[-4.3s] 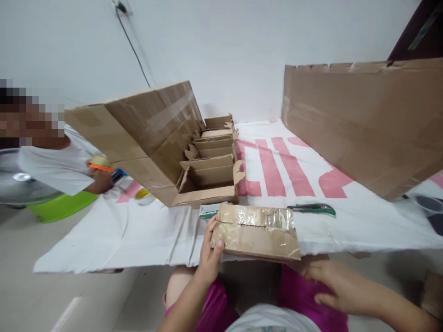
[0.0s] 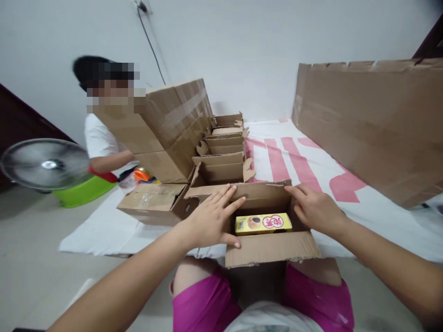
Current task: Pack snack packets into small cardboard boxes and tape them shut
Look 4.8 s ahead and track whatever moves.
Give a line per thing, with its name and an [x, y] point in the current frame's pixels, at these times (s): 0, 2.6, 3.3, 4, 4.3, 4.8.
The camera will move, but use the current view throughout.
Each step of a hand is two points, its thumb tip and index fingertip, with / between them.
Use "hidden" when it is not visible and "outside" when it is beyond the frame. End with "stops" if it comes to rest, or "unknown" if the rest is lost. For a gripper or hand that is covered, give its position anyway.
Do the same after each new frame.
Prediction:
small cardboard box with torn flaps: [267, 226] [219, 221] [232, 191] [235, 171] [234, 166] [230, 149]
yellow snack carton: [263, 223] [280, 216] [287, 217] [274, 221] [266, 206] [266, 203]
open empty cardboard box: [220, 173] [220, 173] [220, 173] [233, 144] [231, 134] [231, 134]
left hand: [241, 248]/[245, 201] [211, 255]/[214, 257] [227, 220]/[226, 221] [230, 195]/[227, 194] [231, 190]/[228, 187] [243, 197]/[245, 185]
right hand: [298, 200]/[287, 190] [297, 225]/[294, 217] [306, 229]/[302, 220] [297, 227]/[291, 215] [283, 214]/[280, 198] [278, 204]/[276, 192]

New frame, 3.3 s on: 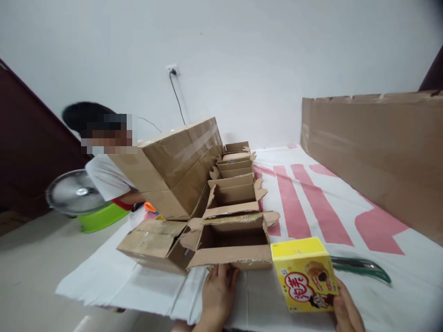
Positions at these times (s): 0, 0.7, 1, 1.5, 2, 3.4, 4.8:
small cardboard box with torn flaps: [232, 243] [238, 214] [237, 207] [225, 201] stops
yellow snack carton: [305, 275] [286, 286] [274, 265] [274, 256] [244, 204] [236, 218] [228, 210]
open empty cardboard box: [234, 196] [236, 181] [233, 172] stops
left hand: [230, 268]/[229, 271] [235, 234]/[232, 233] [236, 226]/[234, 223] [248, 242]/[251, 224] [238, 208]/[231, 195] [245, 239]/[242, 225] [129, 235]/[119, 234]
right hand: [333, 294]/[326, 276] [320, 294]/[310, 271] [298, 272]/[293, 247] [290, 255]/[287, 237] [256, 196]/[255, 185] [256, 229]/[257, 217] [254, 233]/[251, 231]

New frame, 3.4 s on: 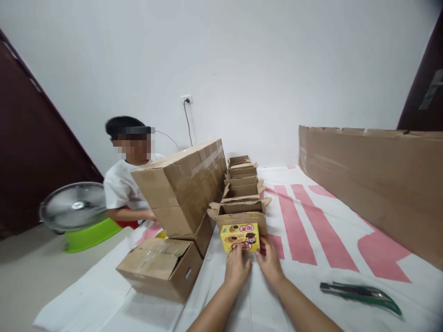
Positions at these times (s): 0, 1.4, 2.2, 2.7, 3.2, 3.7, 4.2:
yellow snack carton: [240, 238] [234, 228] stops
small taped cardboard box: [160, 267] [160, 267] [270, 311] [277, 311] [278, 317] [278, 321] [275, 316]
green utility knife: [361, 296] [361, 296] [361, 296] [339, 285] [275, 293] [245, 299] hidden
left hand: [248, 261]/[245, 246] [134, 252]/[123, 252] [231, 314]/[223, 282] [238, 327]/[236, 301] stops
right hand: [260, 251]/[260, 237] [257, 255]/[254, 253] [320, 277]/[318, 272] [339, 283]/[330, 273] [268, 293]/[258, 270] [255, 294]/[252, 290] [295, 299]/[288, 301]

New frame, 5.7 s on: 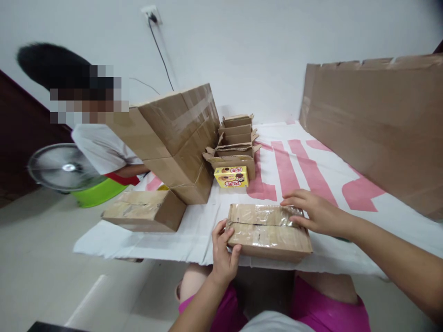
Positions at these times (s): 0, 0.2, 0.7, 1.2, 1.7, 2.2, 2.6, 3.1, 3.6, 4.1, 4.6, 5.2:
small taped cardboard box: [269, 231] [269, 232] [270, 229] [268, 227] [267, 232] [269, 231] [269, 233] [266, 232] [256, 218] [235, 199] stops
red snack packet: hidden hidden [265, 231] [265, 231] [265, 231] [265, 231] [265, 231] [260, 228] [276, 199] [281, 242] [276, 233] [290, 243]
left hand: [237, 245]/[233, 229] [237, 245]/[234, 230] [237, 247]/[233, 231] [238, 246]/[230, 228] [210, 233]/[216, 229] [246, 249]/[246, 236] [236, 242]/[232, 228] [240, 251]/[232, 249] [237, 237]/[227, 237] [219, 215]/[211, 208] [247, 249]/[246, 235] [268, 262]/[265, 244]
right hand: [291, 217]/[281, 207] [293, 228]/[277, 210] [291, 196]/[283, 183] [275, 248]/[270, 229] [287, 324]/[284, 285] [282, 283]/[274, 273] [278, 240]/[277, 232] [281, 225]/[278, 232] [318, 200]/[311, 200] [308, 220]/[298, 221] [293, 228]/[291, 211] [316, 248]/[313, 227]

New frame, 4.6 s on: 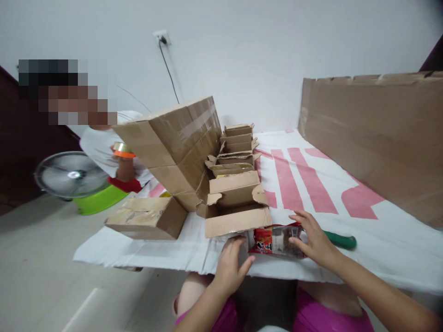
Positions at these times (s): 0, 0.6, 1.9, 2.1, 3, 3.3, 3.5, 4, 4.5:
small taped cardboard box: [235, 205] [235, 205] [235, 205] [235, 205] [235, 205] [236, 197] [232, 186] stops
red snack packet: [276, 241] [290, 250] [290, 220] [282, 251] [251, 236] [244, 227] [232, 217] stops
left hand: [247, 257]/[246, 242] [268, 271]/[264, 251] [281, 237]/[275, 218] [278, 281]/[273, 244] [244, 241]/[239, 236] [238, 232]/[233, 228] [228, 221]/[222, 218] [227, 228]/[224, 220] [233, 230]/[234, 215]
right hand: [292, 235]/[290, 218] [315, 255]/[312, 234] [324, 227]/[299, 214] [309, 258]/[299, 246] [272, 244]/[272, 227] [274, 243]/[273, 226] [273, 244]/[271, 228] [272, 244]/[270, 235] [272, 244]/[268, 236]

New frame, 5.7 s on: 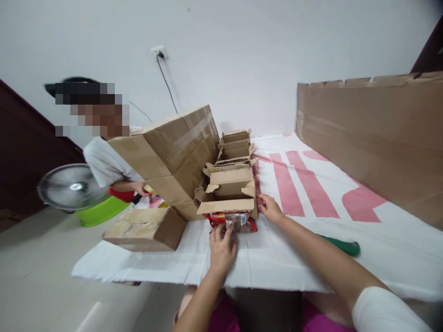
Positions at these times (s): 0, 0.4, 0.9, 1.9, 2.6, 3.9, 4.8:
red snack packet: [231, 222] [231, 223] [232, 222] [232, 223] [232, 215] [231, 203] [231, 203]
small taped cardboard box: [145, 229] [145, 229] [145, 229] [145, 229] [145, 229] hidden [230, 247]
left hand: [232, 239]/[233, 223] [231, 239]/[233, 224] [232, 238]/[233, 223] [232, 238]/[233, 223] [235, 225]/[232, 207] unknown
right hand: [260, 206]/[255, 197] [258, 203]/[256, 194] [260, 205]/[255, 195] [262, 216]/[259, 214] [263, 217]/[259, 208] [261, 216]/[258, 209] [255, 208]/[256, 204]

